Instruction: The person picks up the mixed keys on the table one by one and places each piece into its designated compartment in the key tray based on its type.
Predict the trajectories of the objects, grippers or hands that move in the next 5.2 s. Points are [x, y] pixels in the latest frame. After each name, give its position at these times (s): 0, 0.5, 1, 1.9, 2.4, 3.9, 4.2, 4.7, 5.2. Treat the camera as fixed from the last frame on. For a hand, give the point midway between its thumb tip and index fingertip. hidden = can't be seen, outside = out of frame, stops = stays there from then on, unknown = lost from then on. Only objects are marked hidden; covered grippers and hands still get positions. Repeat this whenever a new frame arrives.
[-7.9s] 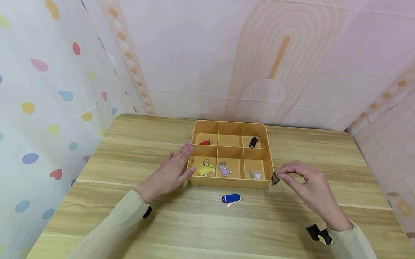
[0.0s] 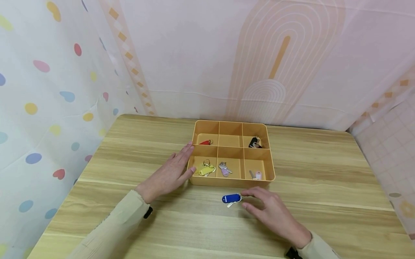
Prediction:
key with blue tag: [231, 199] [231, 199] [231, 199] [230, 201] [234, 201] [244, 191] [243, 188] [242, 180] [243, 171]
right hand: [231, 199] [232, 197] [230, 199] [230, 200] [230, 199] [238, 187] [237, 184] [236, 176] [237, 167]

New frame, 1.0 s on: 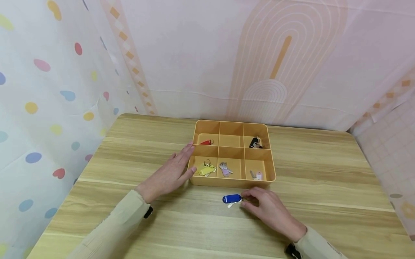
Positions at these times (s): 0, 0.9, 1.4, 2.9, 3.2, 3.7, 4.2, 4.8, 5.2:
key with blue tag: [232, 199] [231, 201] [235, 202] [244, 191] [244, 188] [242, 181] [244, 172] [243, 156] [242, 146]
right hand: [230, 199] [231, 200] [231, 200] [238, 188] [238, 184] [237, 176] [237, 168] [236, 151] [236, 140]

